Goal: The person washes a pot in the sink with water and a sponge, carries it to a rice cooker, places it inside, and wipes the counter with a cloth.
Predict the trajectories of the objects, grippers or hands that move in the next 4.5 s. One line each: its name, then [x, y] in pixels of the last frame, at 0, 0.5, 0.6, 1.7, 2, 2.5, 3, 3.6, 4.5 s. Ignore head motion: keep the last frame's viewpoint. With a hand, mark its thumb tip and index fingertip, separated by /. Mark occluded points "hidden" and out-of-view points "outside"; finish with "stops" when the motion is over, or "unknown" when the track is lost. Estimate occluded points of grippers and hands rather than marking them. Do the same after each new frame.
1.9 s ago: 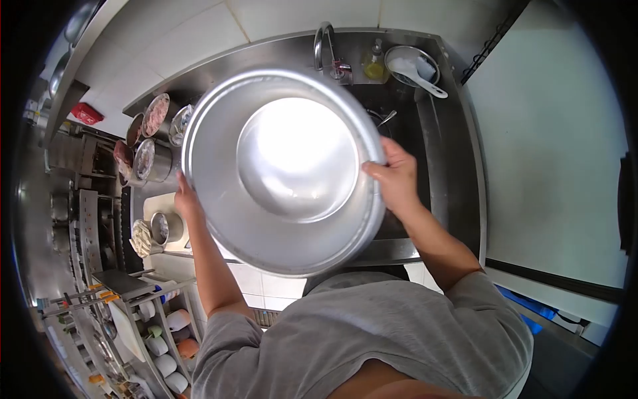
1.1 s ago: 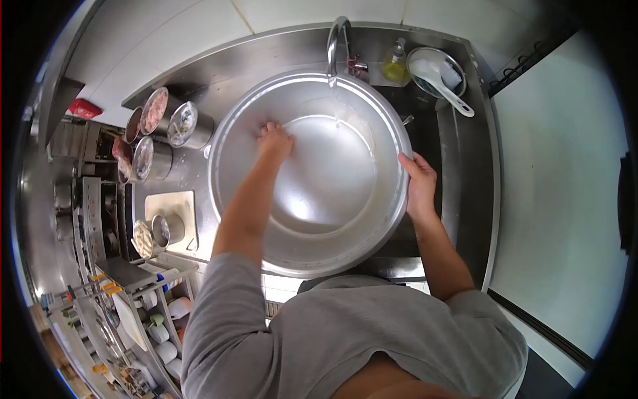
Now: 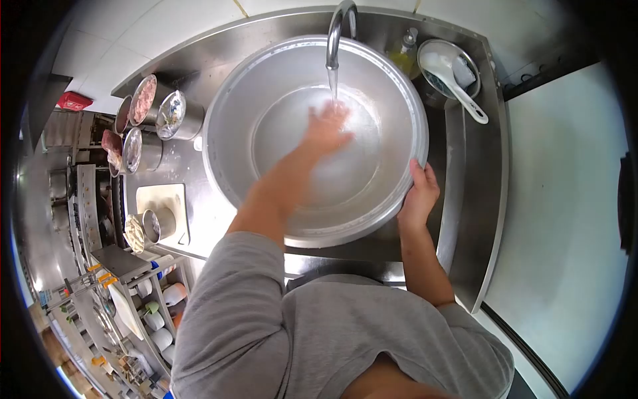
large aluminum rice cooker pot: [315, 142] [319, 143] [317, 145] [412, 155] [434, 183] [318, 256] [228, 235] [238, 211] [217, 222]
chrome faucet handle: [362, 59] [362, 59] [362, 59] [362, 59] [362, 59] [362, 59] [362, 59] [359, 62] [208, 317]
left hand: [350, 139]/[348, 113] [312, 222]/[298, 216] [293, 218]/[280, 210] [329, 135]/[334, 142] [399, 159]/[410, 161] [311, 192]/[326, 190] [177, 249]/[179, 245] [179, 252]/[175, 262] [198, 316]/[167, 289]
right hand: [416, 160]/[414, 155] [417, 157]/[415, 149] [415, 160]/[413, 151] [387, 279]/[430, 256] [306, 317]/[305, 314] [235, 382]/[228, 393] [305, 216]/[303, 210] [365, 62]/[364, 66] [304, 229]/[299, 225]

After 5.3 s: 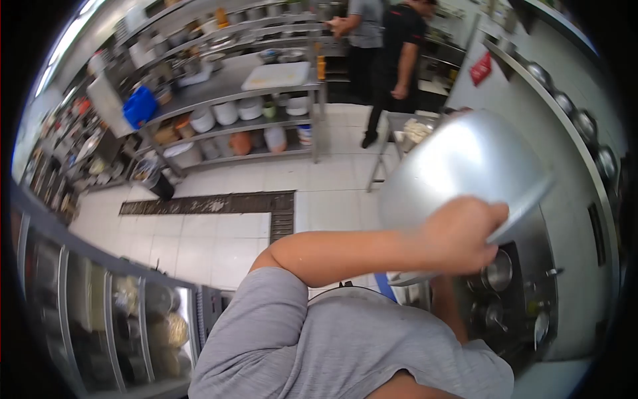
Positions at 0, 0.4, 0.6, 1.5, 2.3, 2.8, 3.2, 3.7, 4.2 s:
large aluminum rice cooker pot: [459, 185] [297, 180] [266, 176] [242, 174] [139, 182] [120, 190] [108, 195] [75, 198] [49, 220]
left hand: [490, 248]/[490, 229] [294, 137]/[285, 134] [250, 126]/[244, 129] [142, 216]/[145, 217] [128, 254]/[131, 257] [88, 241]/[90, 243] [94, 259]/[96, 264] [72, 241]/[73, 243] [51, 256]/[49, 260]
right hand: [441, 247]/[437, 238] [374, 234]/[373, 217] [331, 214]/[328, 206] [253, 171]/[255, 170] [142, 167]/[145, 168] [131, 178]/[133, 177] [111, 183]/[113, 183] [76, 186]/[77, 186] [45, 202]/[44, 205]

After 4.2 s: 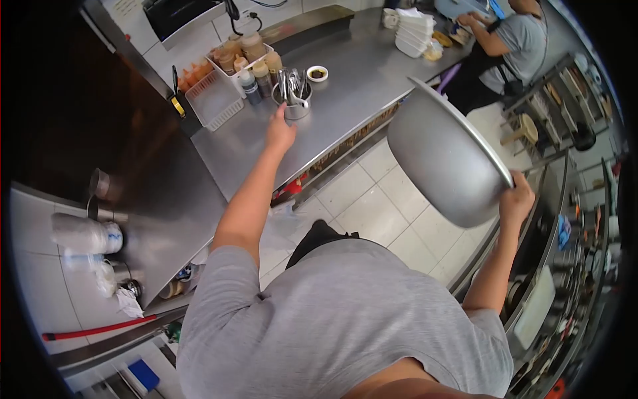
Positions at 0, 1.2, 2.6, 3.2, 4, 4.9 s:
large aluminum rice cooker pot: [449, 155] [389, 79] [356, 45] stops
steel cup of utensils: [292, 98] [266, 116] stops
small white sauce dish: [317, 74] hidden [220, 136] [217, 140] stops
stack of white dishes: [414, 33] [414, 33] [414, 33] [414, 33] [415, 26] [445, 34]
left hand: [295, 123]/[286, 108] [326, 74]/[322, 69] [228, 143]/[210, 131] [220, 141]/[204, 133] [244, 140]/[228, 140] [241, 159]/[229, 164]
right hand: [513, 187]/[509, 171] [433, 113]/[427, 107] [401, 77]/[389, 62] [423, 24]/[436, 11] [420, 53]/[427, 46] [442, 54]/[452, 50]

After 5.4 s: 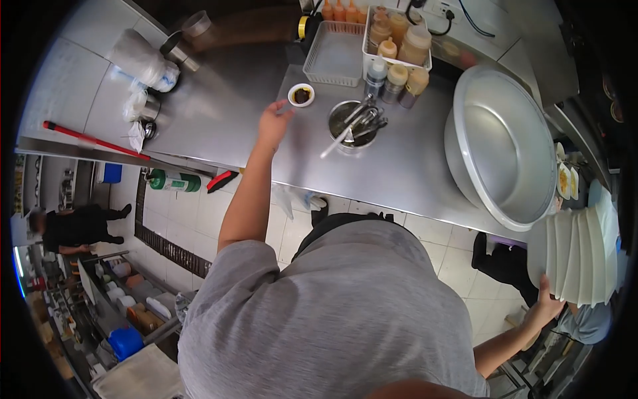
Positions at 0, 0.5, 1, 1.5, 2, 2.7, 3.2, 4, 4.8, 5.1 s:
stack of white dishes: [574, 254] [317, 83] [202, 108] [225, 102] stops
left hand: [292, 111]/[284, 103] [226, 133]/[223, 83] [209, 144]/[209, 122] [234, 131]/[222, 115] [243, 161]/[229, 147] [302, 153]/[293, 139] stops
right hand: [545, 276]/[563, 270] [304, 149]/[330, 117] [224, 132]/[228, 99] [254, 113]/[265, 79] [432, 218]/[446, 212] [412, 293]/[416, 290] [423, 284]/[426, 282] stops

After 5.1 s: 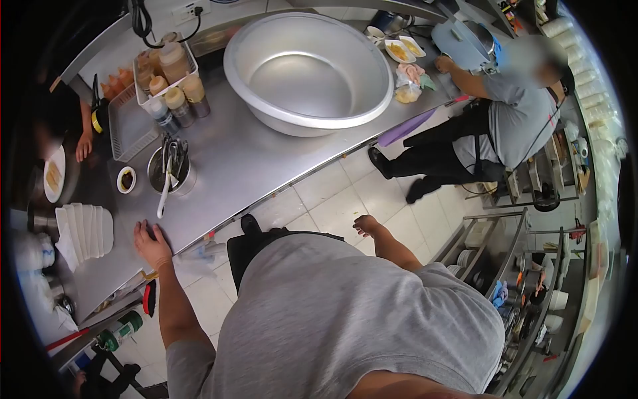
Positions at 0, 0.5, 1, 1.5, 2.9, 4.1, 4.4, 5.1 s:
large aluminum rice cooker pot: [308, 73] [308, 73] [322, 90] [412, 183] [525, 122] [477, 40] [474, 40] [472, 44]
pink and green cloths: [414, 76] [414, 76] [414, 76] [414, 76] [414, 76] [438, 78] [434, 68] [436, 68]
left hand: [154, 226]/[143, 222] [154, 226]/[144, 222] [151, 219]/[144, 213] [324, 178]/[322, 166] [454, 99]/[450, 97] [451, 85]/[447, 73] [447, 74]/[442, 65] [448, 74]/[445, 65]
right hand: [352, 227]/[353, 224] [361, 181]/[356, 178] [400, 126]/[393, 117] [495, 205]/[485, 193] [567, 153]/[566, 148] [508, 46]/[507, 45] [499, 53]/[498, 51] [503, 61]/[500, 60]

